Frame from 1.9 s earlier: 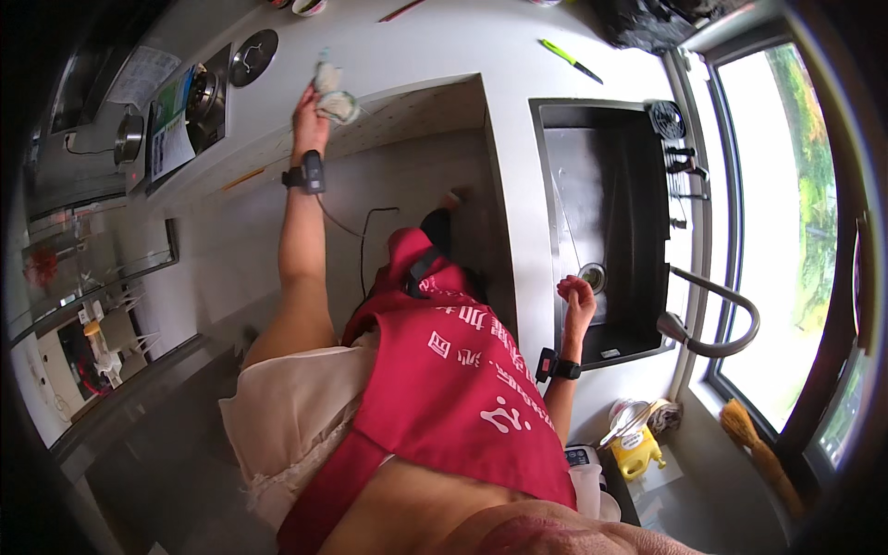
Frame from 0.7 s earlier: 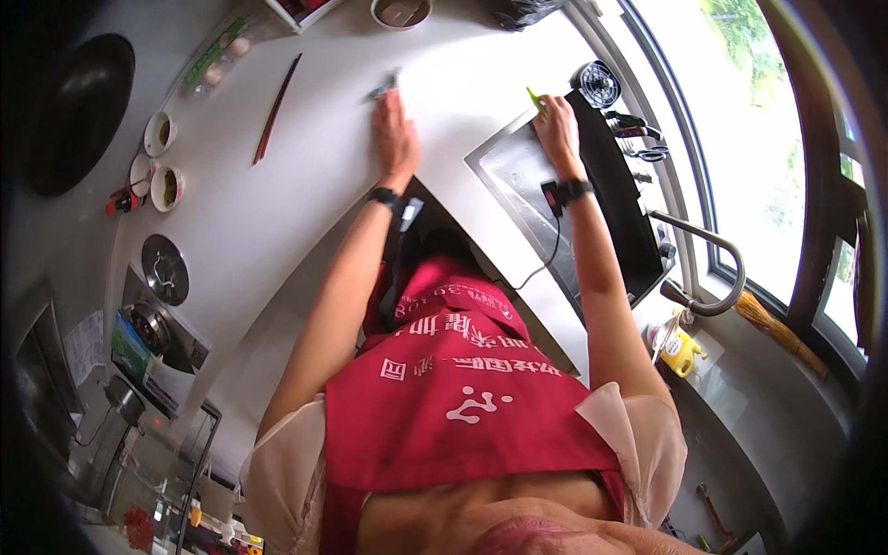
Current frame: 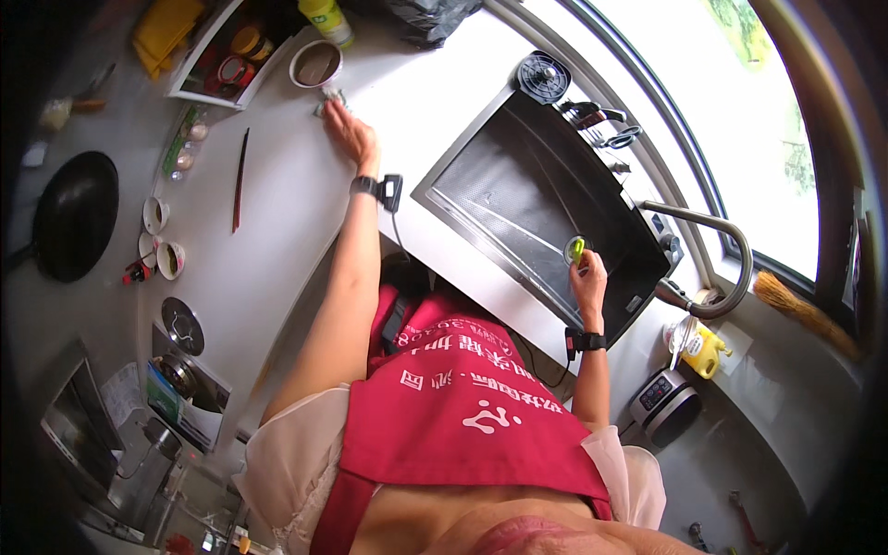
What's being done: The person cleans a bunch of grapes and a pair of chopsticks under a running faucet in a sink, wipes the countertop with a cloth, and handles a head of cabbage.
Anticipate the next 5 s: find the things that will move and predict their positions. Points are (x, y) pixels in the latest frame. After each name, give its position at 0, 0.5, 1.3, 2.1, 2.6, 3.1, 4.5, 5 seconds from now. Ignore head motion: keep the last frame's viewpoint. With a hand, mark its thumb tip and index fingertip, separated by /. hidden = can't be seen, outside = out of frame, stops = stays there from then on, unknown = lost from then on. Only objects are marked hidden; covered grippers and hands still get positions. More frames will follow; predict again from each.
white-grey cleaning cloth: (332, 101) (518, 135) (528, 244) (442, 213) (282, 193) (238, 203) (308, 121) (421, 183)
green-handled knife: (577, 253) (571, 246) (612, 228) (497, 337) (478, 373) (443, 373) (485, 331) (480, 341)
pair of dark red chopsticks: (240, 180) (240, 180) (240, 180) (240, 180) (281, 158) (225, 191) (199, 192) (199, 192)
left hand: (353, 105)/(339, 89) (501, 130)/(520, 127) (517, 277)/(538, 260) (416, 213)/(428, 202) (291, 189)/(278, 185) (242, 201)/(232, 204) (358, 130)/(340, 115) (370, 214)/(372, 194)
right hand: (576, 264)/(581, 255) (567, 260)/(571, 251) (582, 244)/(585, 234) (570, 242)/(572, 236) (563, 226)/(566, 225) (566, 232)/(567, 232) (574, 272)/(575, 271) (574, 255)/(576, 252)

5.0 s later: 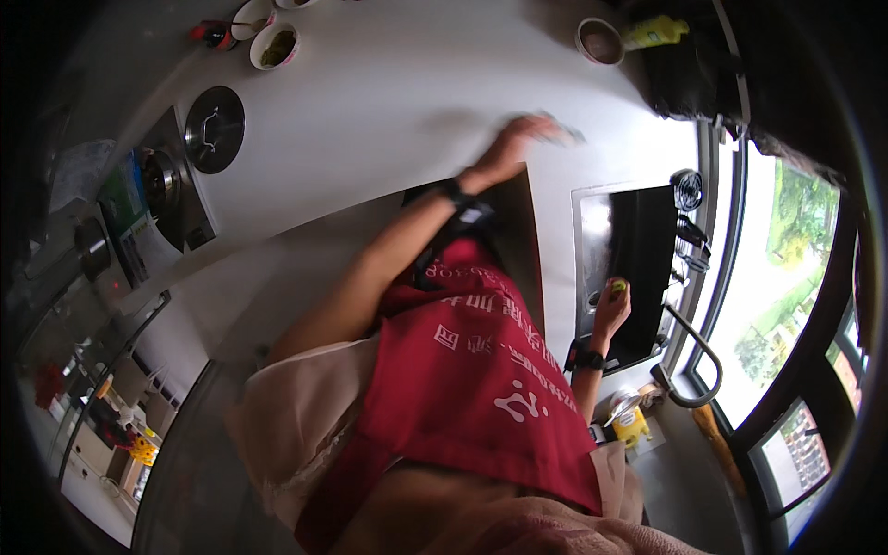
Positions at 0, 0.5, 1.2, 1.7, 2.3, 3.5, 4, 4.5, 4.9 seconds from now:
white-grey cleaning cloth: (559, 133) (331, 80) (575, 161) (605, 191) (623, 163) (624, 157) (625, 157) (621, 225) (612, 228)
green-handled knife: (617, 287) (610, 259) (589, 254) (611, 249) (613, 246) (621, 237) (620, 235) (616, 239) (607, 237)
left hand: (493, 125)/(508, 110) (371, 98)/(365, 76) (579, 148)/(580, 151) (606, 196)/(608, 190) (634, 160)/(626, 158) (634, 155)/(628, 151) (636, 154)/(628, 151) (622, 225)/(620, 231) (617, 231)/(616, 229)
right hand: (614, 276)/(616, 274) (608, 255)/(612, 249) (591, 265)/(595, 245) (592, 259)/(599, 257) (600, 251)/(607, 245) (605, 244)/(612, 238) (603, 242)/(610, 236) (601, 243)/(607, 238) (598, 241)/(597, 233)

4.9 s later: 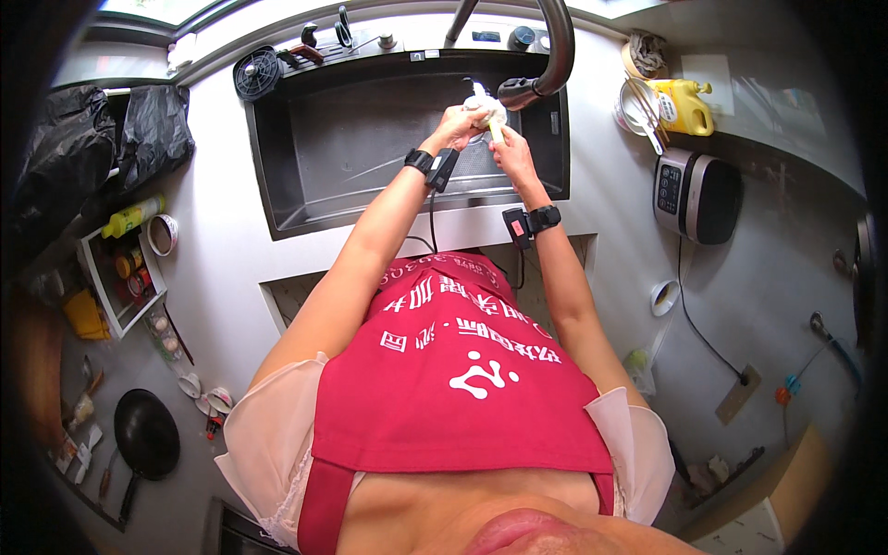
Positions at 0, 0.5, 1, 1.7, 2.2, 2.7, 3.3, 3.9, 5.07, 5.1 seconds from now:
white-grey cleaning cloth: (484, 111) (487, 99) (490, 108) (492, 102) (486, 97) (478, 105) (478, 107) (415, 72) (466, 102) (464, 102)
green-handled knife: (493, 122) (505, 126) (523, 135) (521, 106) (518, 114) (499, 112) (503, 106) (499, 111) (485, 94) (484, 93)
left hand: (488, 107)/(489, 104) (494, 99)/(496, 97) (491, 98)/(495, 94) (499, 83)/(511, 86) (496, 81)/(495, 83) (487, 86)/(492, 93) (490, 90)/(489, 82) (415, 55)/(414, 58) (477, 78)/(472, 92) (475, 77)/(470, 92)
right hand: (494, 136)/(487, 131) (510, 151)/(503, 143) (521, 139)/(509, 128) (514, 103)/(514, 97) (515, 104)/(510, 98) (499, 92)/(496, 91) (506, 92)/(505, 87) (493, 96)/(486, 93) (487, 121)/(488, 116) (484, 120)/(486, 116)

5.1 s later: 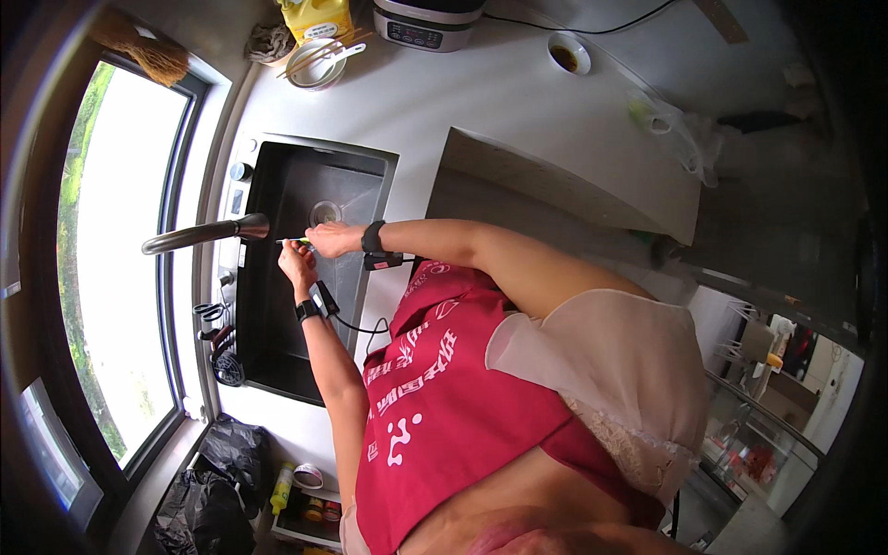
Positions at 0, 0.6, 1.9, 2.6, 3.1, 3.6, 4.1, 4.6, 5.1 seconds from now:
white-grey cleaning cloth: (304, 253) (310, 265) (290, 265) (550, 106) (479, 83) (318, 153) (547, 111) (457, 31) (302, 148)
green-handled knife: (297, 240) (317, 207) (394, 154) (586, 116) (550, 120) (558, 74) (558, 59) (546, 67) (535, 75)
white bowl of brown sauce: (569, 55) (569, 55) (569, 55) (569, 55) (569, 55) (569, 55) (535, 48) (550, 66) (512, 64)
left hand: (284, 236)/(296, 246) (297, 264)/(303, 257) (274, 268)/(274, 269) (536, 153)/(538, 140) (471, 122)/(478, 101) (316, 157)/(304, 148) (550, 152)/(558, 143) (454, 61)/(458, 44) (324, 162)/(315, 146)
right hand: (321, 247)/(319, 241) (329, 213)/(333, 214) (397, 167)/(393, 172) (582, 147)/(572, 147) (561, 152)/(553, 154) (541, 87)/(543, 94) (544, 78)/(546, 85) (564, 92)/(564, 96) (539, 84)/(540, 92)

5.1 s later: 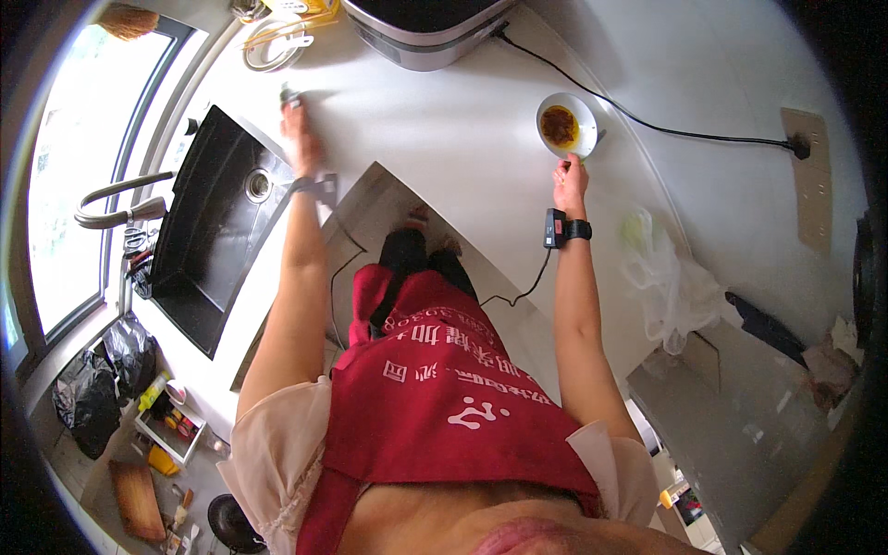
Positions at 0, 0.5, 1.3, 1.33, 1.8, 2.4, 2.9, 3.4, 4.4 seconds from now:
white-grey cleaning cloth: (290, 99) (380, 79) (390, 100) (399, 102) (459, 165) stops
green-handled knife: (573, 161) (607, 202) (552, 158) (560, 164) (599, 91) stops
white bowl of brown sauce: (566, 126) (597, 143) stops
small plastic bag with green contents: (637, 244) (637, 244) (637, 244) (637, 244) (637, 244) (643, 203) (652, 320) (601, 348) hidden
thin translucent produce bag: hidden hidden hidden hidden hidden hidden (663, 337) (663, 337) (653, 307)
left hand: (316, 117)/(316, 96) (388, 99)/(397, 80) (382, 110)/(387, 88) (382, 111)/(389, 87) (575, 198)/(605, 172) (668, 226)/(667, 223) (674, 390)/(682, 394) (654, 373)/(653, 373) (632, 342)/(631, 342)
right hand: (577, 164)/(574, 172) (591, 198)/(585, 208) (531, 179)/(541, 165) (538, 189)/(546, 176) (640, 307)/(640, 310) (668, 290)/(681, 283) (666, 373)/(675, 373) (632, 367)/(637, 368) (643, 296)/(656, 291)

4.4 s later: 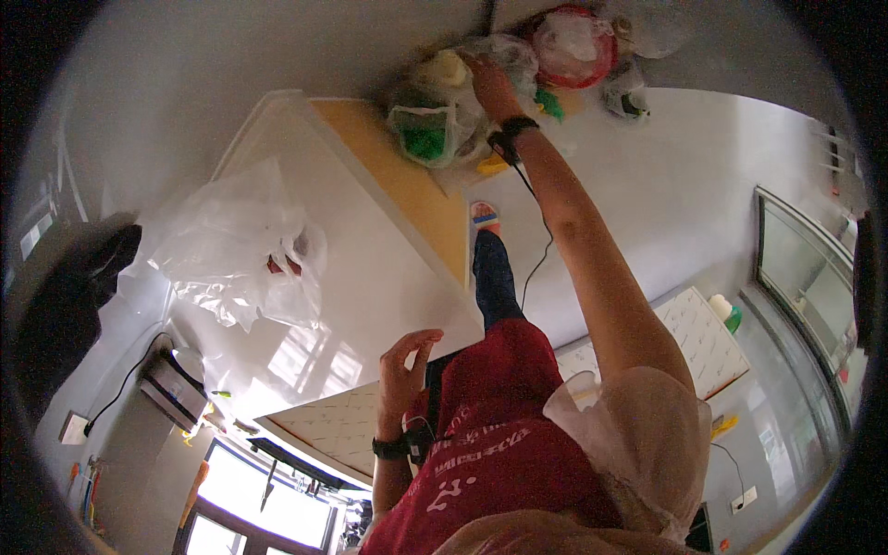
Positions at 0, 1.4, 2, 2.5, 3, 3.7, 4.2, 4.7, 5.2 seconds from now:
white-grey cleaning cloth: (295, 467) (295, 467) (295, 467) (295, 467) (295, 467) (295, 467) (295, 467) (625, 274) (693, 273)
pale head of cabbage: (444, 69) (510, 109) (566, 143) (380, 395) (394, 416) (295, 407) (262, 381) (274, 419) (335, 456)
thin translucent produce bag: (493, 64) (469, 123) (391, 108) hidden hidden hidden hidden hidden hidden
left hand: (430, 347)/(437, 338) (465, 178)/(421, 139) (388, 142)/(366, 117) (394, 463)/(335, 431) (411, 450)/(367, 435) (282, 415)/(282, 386) (256, 398)/(260, 376) (279, 422)/(284, 408) (323, 447)/(319, 437)
right hand: (477, 74)/(462, 50) (523, 149)/(549, 106) (638, 239)/(615, 172) (425, 459)/(398, 396) (410, 446)/(403, 406) (427, 406)/(416, 388) (451, 354)/(440, 339) (572, 228)/(587, 200) (669, 255)/(671, 252)

